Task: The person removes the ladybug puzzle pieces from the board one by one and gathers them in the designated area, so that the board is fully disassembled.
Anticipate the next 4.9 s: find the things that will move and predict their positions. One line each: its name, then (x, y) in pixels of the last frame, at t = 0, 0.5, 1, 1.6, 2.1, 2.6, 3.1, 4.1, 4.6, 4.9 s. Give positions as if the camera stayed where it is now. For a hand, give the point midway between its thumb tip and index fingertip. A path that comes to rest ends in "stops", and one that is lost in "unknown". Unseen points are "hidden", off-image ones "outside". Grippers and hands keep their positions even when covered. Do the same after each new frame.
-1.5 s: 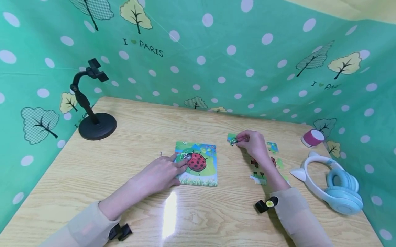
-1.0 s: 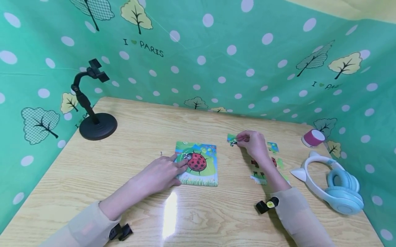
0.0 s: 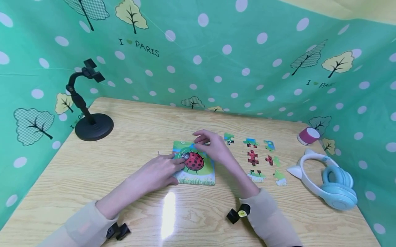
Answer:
ladybug face puzzle piece: (181, 156) (181, 156) (181, 158) (181, 158) (182, 158) (181, 158) (181, 158) (228, 148) (230, 152) (230, 153)
left hand: (179, 176) (178, 166) (173, 160) stops
right hand: (191, 141) (183, 153) (183, 153) (180, 158) (180, 159) (181, 160) (182, 158) (231, 148) (232, 150) (231, 152)

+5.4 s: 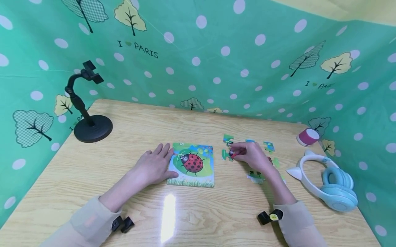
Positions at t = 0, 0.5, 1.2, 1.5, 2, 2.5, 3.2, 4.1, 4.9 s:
white grassy corner puzzle piece: (178, 178) (178, 178) (178, 178) (178, 178) (178, 178) (178, 176) (178, 176) (180, 176) (215, 164)
right hand: (230, 153) (229, 152) (210, 152) (187, 162) (178, 171) (179, 173) (181, 170) (183, 169) (217, 161)

